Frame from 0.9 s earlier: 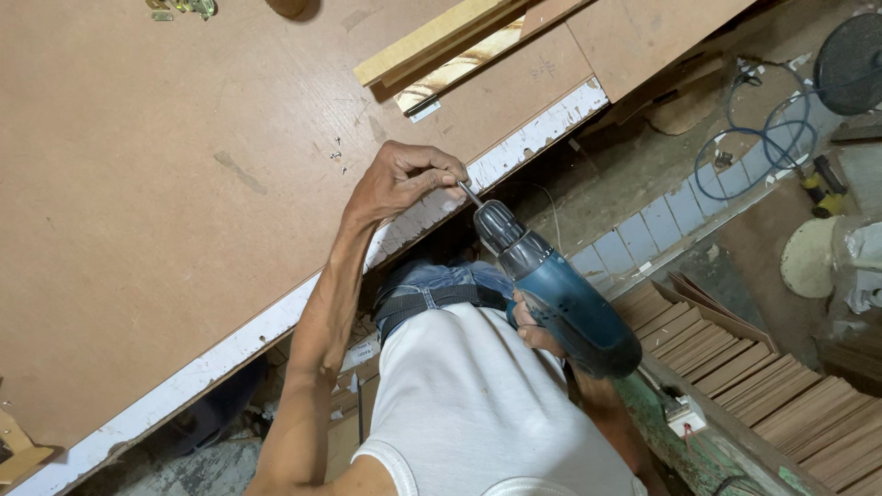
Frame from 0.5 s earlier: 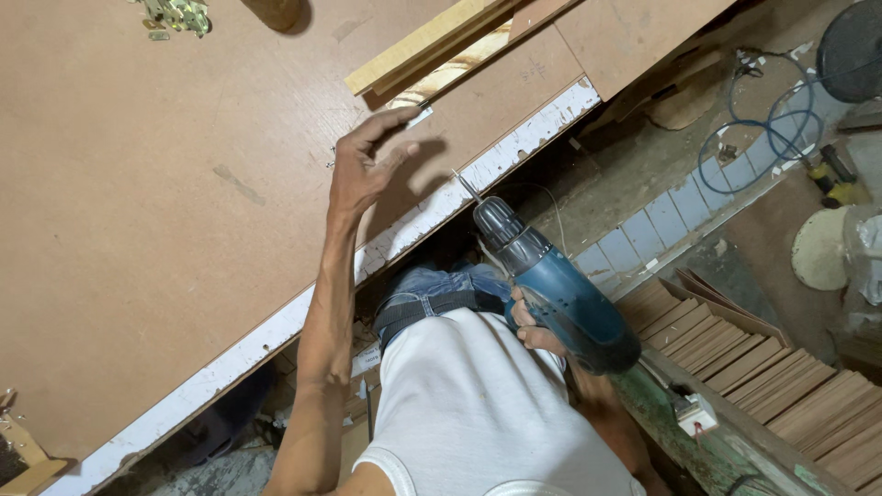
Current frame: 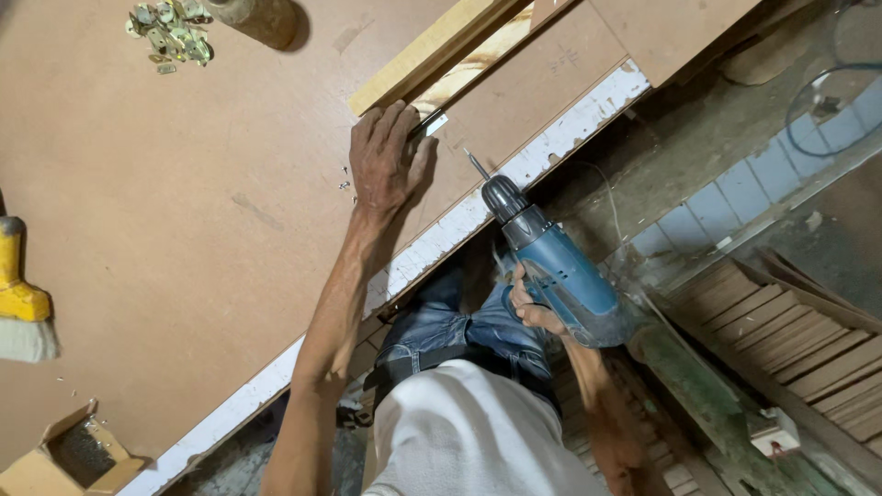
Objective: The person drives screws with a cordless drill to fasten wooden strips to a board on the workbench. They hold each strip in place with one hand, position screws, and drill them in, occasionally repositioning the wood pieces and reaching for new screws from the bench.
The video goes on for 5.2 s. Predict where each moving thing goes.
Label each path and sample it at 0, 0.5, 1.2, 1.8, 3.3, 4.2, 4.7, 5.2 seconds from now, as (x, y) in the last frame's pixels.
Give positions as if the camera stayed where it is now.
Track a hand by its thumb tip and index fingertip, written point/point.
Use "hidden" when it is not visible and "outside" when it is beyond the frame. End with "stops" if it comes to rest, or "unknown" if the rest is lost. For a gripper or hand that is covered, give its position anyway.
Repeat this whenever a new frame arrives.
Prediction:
blue cordless drill: (558, 269) (558, 262) (551, 258) (557, 261) (522, 233) (520, 224) stops
small metal screw: (467, 152) (480, 145) (472, 143) (478, 145) (438, 130) (434, 125) stops
left hand: (427, 138)/(406, 107) (426, 133)/(400, 109) (419, 134)/(398, 106) (438, 122)/(400, 108) (422, 129)/(401, 108) stops
right hand: (520, 312)/(517, 271) (520, 302)/(518, 257) (509, 296)/(512, 254) (515, 300)/(518, 258) (491, 280)/(482, 248) (490, 272)/(476, 242) stops

